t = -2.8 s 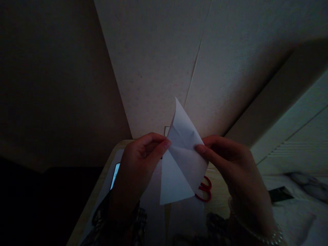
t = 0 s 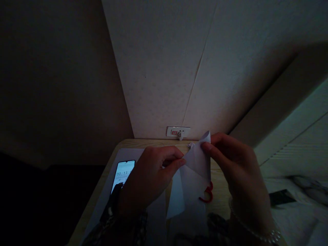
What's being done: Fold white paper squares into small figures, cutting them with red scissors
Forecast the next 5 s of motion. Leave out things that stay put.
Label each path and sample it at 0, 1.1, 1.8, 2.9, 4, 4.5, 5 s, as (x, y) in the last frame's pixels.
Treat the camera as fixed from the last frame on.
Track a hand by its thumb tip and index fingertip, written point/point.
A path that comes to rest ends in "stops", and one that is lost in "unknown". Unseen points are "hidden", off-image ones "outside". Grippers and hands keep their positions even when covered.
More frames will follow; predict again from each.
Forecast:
creased white paper square: (192, 175) (184, 164) (186, 146) (191, 107) (195, 168) (192, 161) (193, 163)
left hand: (185, 160)/(187, 170) (174, 154)/(180, 159) (171, 141)/(173, 145) (175, 139)/(172, 141) (181, 151)/(180, 154) (183, 156)/(183, 154) (184, 151)/(180, 156)
right hand: (199, 143)/(202, 152) (207, 142)/(210, 154) (190, 148)/(186, 155) (191, 146)/(191, 145) (192, 148)/(193, 155) (192, 144)/(195, 157) (191, 146)/(191, 155)

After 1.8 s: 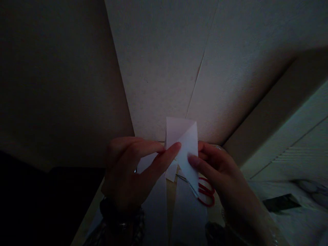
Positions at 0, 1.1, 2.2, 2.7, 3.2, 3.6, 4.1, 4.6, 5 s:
creased white paper square: (183, 150) (188, 114) (192, 172) (190, 165) (189, 167) (186, 168) (184, 161) (184, 165) (184, 167)
left hand: (169, 146)/(171, 150) (173, 144)/(170, 146) (179, 155)/(178, 158) (180, 160)/(180, 158) (182, 155)/(178, 160) (178, 151)/(172, 158) (180, 153)/(178, 155) stops
right hand: (187, 152)/(183, 159) (188, 150)/(188, 149) (189, 152)/(190, 159) (189, 148)/(192, 160) (188, 150)/(188, 159) (192, 150)/(196, 160) (190, 150)/(190, 158) stops

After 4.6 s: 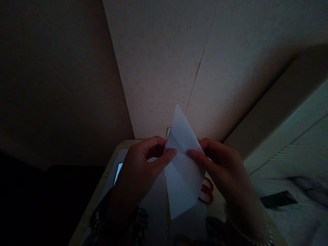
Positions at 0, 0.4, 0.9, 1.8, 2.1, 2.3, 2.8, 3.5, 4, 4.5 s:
creased white paper square: (183, 162) (183, 164) (181, 166) (183, 171) (184, 171) (183, 169) (182, 149) (186, 145) (182, 159) (181, 166)
left hand: (178, 149)/(176, 151) (178, 149)/(177, 152) (176, 153)/(176, 154) (178, 157)/(175, 167) (176, 157)/(176, 167) (176, 155)/(177, 164) (170, 148)/(174, 153) (168, 141)/(176, 146) (180, 160)/(190, 137) (173, 159)/(176, 162)
right hand: (187, 150)/(189, 160) (186, 151)/(189, 157) (188, 152)/(190, 155) (190, 145)/(197, 158) (192, 146)/(199, 158) (193, 145)/(192, 149) (194, 146)/(195, 150) (197, 148)/(204, 166) (193, 158)/(197, 173) (195, 150)/(197, 158)

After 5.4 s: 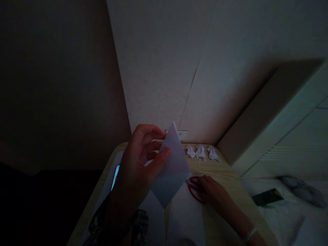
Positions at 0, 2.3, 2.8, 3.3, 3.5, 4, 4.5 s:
creased white paper square: (170, 166) (169, 176) (169, 177) (167, 179) (165, 179) (162, 178) (162, 178)
red-handled scissors: (194, 187) hidden (192, 173) (189, 172) (188, 171) (183, 169) (185, 169)
left hand: (173, 147)/(164, 138) (170, 143)/(170, 142) (171, 144)/(171, 143) (170, 144)/(170, 144) (167, 143)/(168, 143) stops

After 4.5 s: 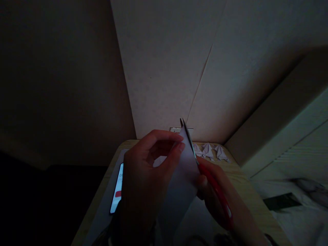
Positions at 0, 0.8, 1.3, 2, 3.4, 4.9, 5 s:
creased white paper square: (181, 182) (180, 167) (177, 164) (186, 150) (197, 138) (196, 142) (196, 142)
red-handled scissors: (203, 172) (205, 172) (198, 183) (216, 190) stops
left hand: (183, 141)/(184, 141) (184, 142)/(179, 137) (178, 138)/(175, 132) (181, 143)/(193, 147) (180, 144)/(183, 135) (177, 144)/(184, 141) (176, 144)/(182, 140)
right hand: (185, 173)/(195, 188) (196, 168)/(202, 177) (202, 179)/(197, 179) (192, 160)/(187, 157) (212, 147)/(219, 141) (207, 150)/(213, 145) (207, 150)/(213, 145)

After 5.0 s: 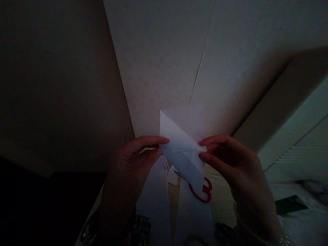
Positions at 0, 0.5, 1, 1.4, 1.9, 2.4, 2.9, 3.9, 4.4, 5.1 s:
creased white paper square: (184, 144) (185, 149) (184, 144) (185, 148) (185, 156) (186, 156) (184, 154) (182, 156) (180, 149) (181, 140)
left hand: (165, 147)/(169, 143) (164, 145)/(168, 139) (169, 146)/(167, 142) (169, 151)/(170, 141) (169, 152)/(171, 142) (169, 154)/(171, 141) (168, 150)/(168, 139) (166, 150)/(163, 134) (168, 150)/(160, 126) (171, 161)/(160, 118)
right hand: (196, 152)/(201, 146) (199, 150)/(202, 148) (198, 152)/(203, 149) (201, 149)/(206, 146) (203, 147)/(207, 145) (202, 148)/(204, 143) (200, 150)/(198, 144) (203, 180)/(191, 176) (203, 180)/(188, 179) (205, 179)/(188, 173)

